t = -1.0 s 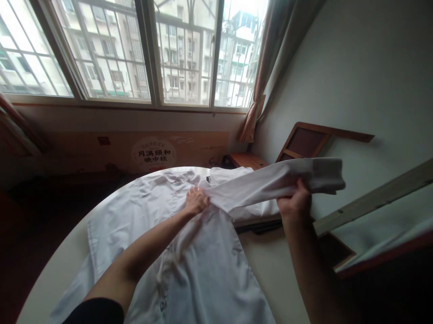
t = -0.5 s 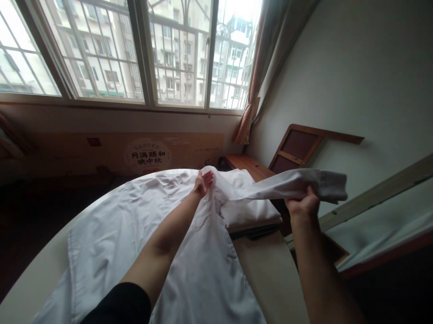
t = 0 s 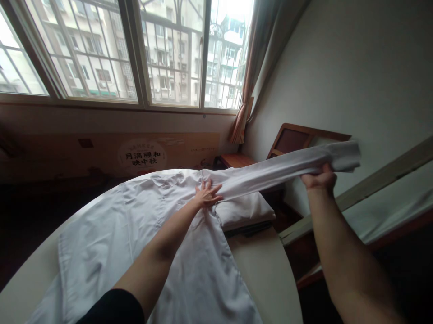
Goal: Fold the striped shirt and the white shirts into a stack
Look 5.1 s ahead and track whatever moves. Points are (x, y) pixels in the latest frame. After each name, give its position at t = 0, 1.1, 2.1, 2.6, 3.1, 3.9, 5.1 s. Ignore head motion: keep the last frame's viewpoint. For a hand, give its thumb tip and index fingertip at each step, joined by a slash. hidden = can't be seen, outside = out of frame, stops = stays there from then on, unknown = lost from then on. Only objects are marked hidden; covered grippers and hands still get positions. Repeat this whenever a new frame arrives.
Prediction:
white button-up shirt: (169, 252) (150, 268) (151, 273) (151, 275) (154, 273) (156, 270) (179, 274)
left hand: (224, 197)/(220, 186) (177, 190)/(196, 193) (165, 287)/(166, 245) outside outside (96, 214)/(94, 211) (175, 201)/(171, 198)
right hand: (319, 163)/(318, 154) (167, 304)/(153, 300) outside (175, 241)/(178, 218) (175, 202)/(176, 194) outside unknown

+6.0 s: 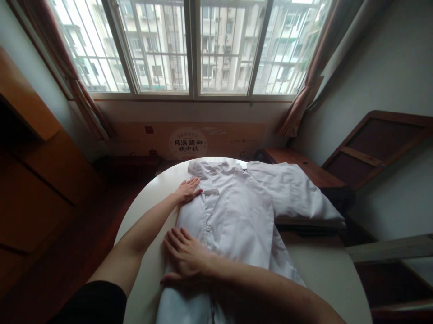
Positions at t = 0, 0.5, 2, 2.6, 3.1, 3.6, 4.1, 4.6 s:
white button-up shirt: (220, 248) (222, 230) (220, 240) (218, 238) (207, 245) (207, 251) (204, 253) (204, 242)
left hand: (202, 190)/(200, 180) (204, 177)/(200, 167) (209, 176)/(210, 169) (240, 182)/(239, 185) (224, 190)/(221, 186) (217, 192)/(215, 185) (219, 193)/(218, 189) (204, 194)/(204, 188)

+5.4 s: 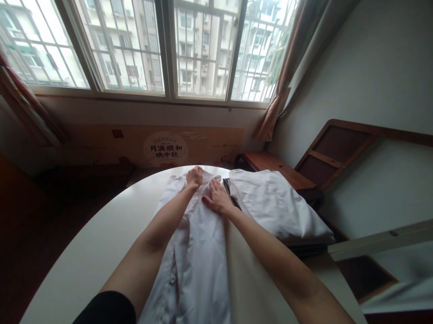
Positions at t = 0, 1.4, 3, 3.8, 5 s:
white button-up shirt: (193, 252) (193, 278) (192, 302) (195, 253) (221, 254)
left hand: (200, 169)/(201, 171) (185, 230)/(188, 212) (156, 210)/(155, 214) (187, 217)/(185, 205) (188, 253)/(186, 218)
right hand: (203, 196)/(210, 181) (183, 251)/(193, 222) (247, 216)/(239, 214) (187, 214)/(189, 204) (243, 224)/(233, 202)

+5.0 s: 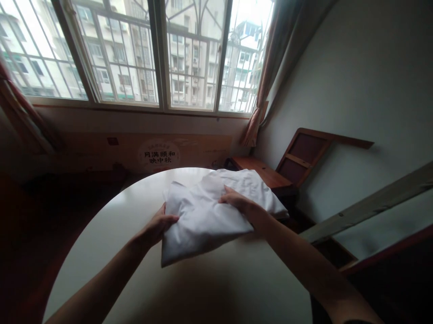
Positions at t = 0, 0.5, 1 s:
white button-up shirt: (203, 218) (246, 189) (245, 190)
left hand: (181, 219)/(180, 202) (224, 203)/(219, 192) (145, 211)/(147, 204)
right hand: (220, 203)/(215, 190) (258, 185)/(263, 180) (262, 185)/(257, 180)

